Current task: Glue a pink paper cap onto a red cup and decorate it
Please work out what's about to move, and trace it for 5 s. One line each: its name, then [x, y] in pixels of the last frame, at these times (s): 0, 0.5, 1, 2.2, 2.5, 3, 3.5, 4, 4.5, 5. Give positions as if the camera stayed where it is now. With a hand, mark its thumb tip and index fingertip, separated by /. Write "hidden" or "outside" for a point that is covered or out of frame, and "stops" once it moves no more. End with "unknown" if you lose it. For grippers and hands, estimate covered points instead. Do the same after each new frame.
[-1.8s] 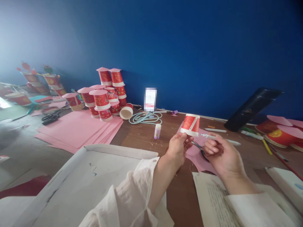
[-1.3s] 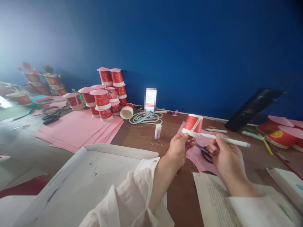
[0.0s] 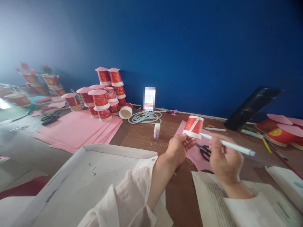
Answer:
red paper cup: [194, 127] [192, 126] [193, 125] [196, 127] [194, 127] [194, 128] [195, 126] [193, 127] [190, 127] [187, 126]
white marker with blue end: [227, 144] [218, 143] [229, 146] [212, 144] [221, 145] [211, 143] [216, 143] [213, 143] [224, 141] [216, 139]
left hand: [186, 134]/[189, 134] [186, 133]/[188, 134] [186, 134]/[188, 134] [185, 134]/[189, 134] [184, 134]/[187, 133] [185, 134]/[187, 134] [190, 130]/[191, 134] [191, 130]/[190, 135] [186, 133]/[188, 134] [184, 134]/[185, 134]
right hand: [215, 138]/[209, 136] [206, 138]/[202, 135] [214, 140]/[209, 136] [204, 141]/[200, 137] [207, 140]/[203, 137] [203, 140]/[199, 137] [204, 139]/[201, 136] [202, 140]/[199, 136] [212, 135]/[207, 135] [210, 132]/[205, 133]

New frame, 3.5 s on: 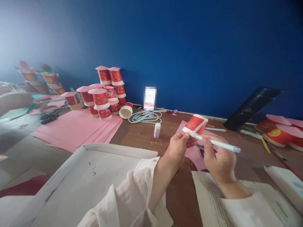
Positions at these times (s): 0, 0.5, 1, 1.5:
red paper cup: [196, 126] [194, 127] [190, 127] [187, 126]
white marker with blue end: [216, 143] [213, 142] [224, 141] [216, 139]
left hand: [191, 130]/[191, 134] [191, 130]/[190, 135] [186, 133]/[188, 134] [184, 134]/[185, 134]
right hand: [204, 139]/[201, 136] [203, 139]/[199, 136] [212, 134]/[207, 134] [210, 132]/[205, 133]

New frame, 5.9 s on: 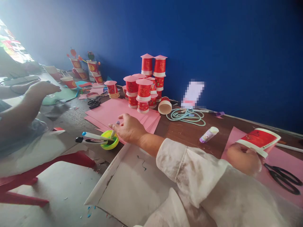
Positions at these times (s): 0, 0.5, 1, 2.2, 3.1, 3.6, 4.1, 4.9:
red paper cup: hidden [255, 141] [245, 139] [239, 133] [240, 134] [250, 132] [296, 145] [296, 145]
white marker with gray end: [202, 111] [202, 111] [202, 111] [251, 98] outside outside outside outside
gray marker cap: [212, 112] [212, 112] [212, 112] [239, 91] [283, 163] [276, 163] hidden hidden
right hand: [106, 126]/[118, 118] [182, 139]/[176, 140] [302, 110]/[282, 109] [248, 105]/[250, 102] outside/[290, 160] [294, 159]/[275, 160] outside/[277, 154] outside/[287, 159]

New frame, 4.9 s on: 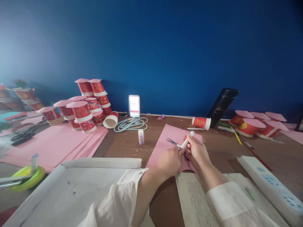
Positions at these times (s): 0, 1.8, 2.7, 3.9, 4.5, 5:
red paper cup: [201, 123] [179, 125] [172, 126] [173, 129] stops
white marker with gray end: [187, 140] hidden [201, 137] [198, 145] [197, 146] [194, 147]
left hand: [181, 150]/[179, 156] [178, 139]/[180, 137] [168, 134]/[167, 135] [167, 136]/[167, 138] [163, 136]/[163, 137] [169, 136]/[167, 136]

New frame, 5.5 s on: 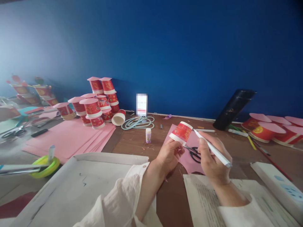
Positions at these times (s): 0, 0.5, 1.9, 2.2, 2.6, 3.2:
red paper cup: [181, 133] [182, 131] [188, 132] [182, 128] [181, 128] [176, 128]
white marker with gray end: [212, 148] [213, 148] [208, 141] [217, 141] [216, 144] [217, 143]
left hand: [184, 142]/[180, 137] [178, 136]/[178, 137] [187, 141]/[188, 143] [177, 137]/[180, 138] [175, 137]/[178, 136] [175, 136]/[176, 136]
right hand: [201, 140]/[199, 132] [201, 140]/[199, 132] [199, 134]/[202, 131] [209, 134]/[206, 129] [204, 139]/[199, 133] [207, 138]/[200, 134]

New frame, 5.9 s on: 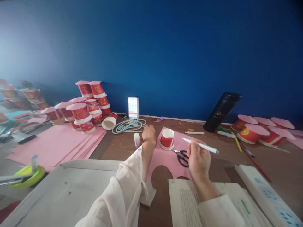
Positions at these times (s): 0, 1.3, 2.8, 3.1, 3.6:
red paper cup: [167, 139] [168, 139] [162, 151] stops
white marker with gray end: hidden [204, 144] [201, 144] [199, 144] [195, 143]
left hand: [154, 130]/[152, 129] [169, 138]/[166, 126] [162, 154]/[164, 139] [162, 154]/[165, 140] [166, 154]/[165, 141]

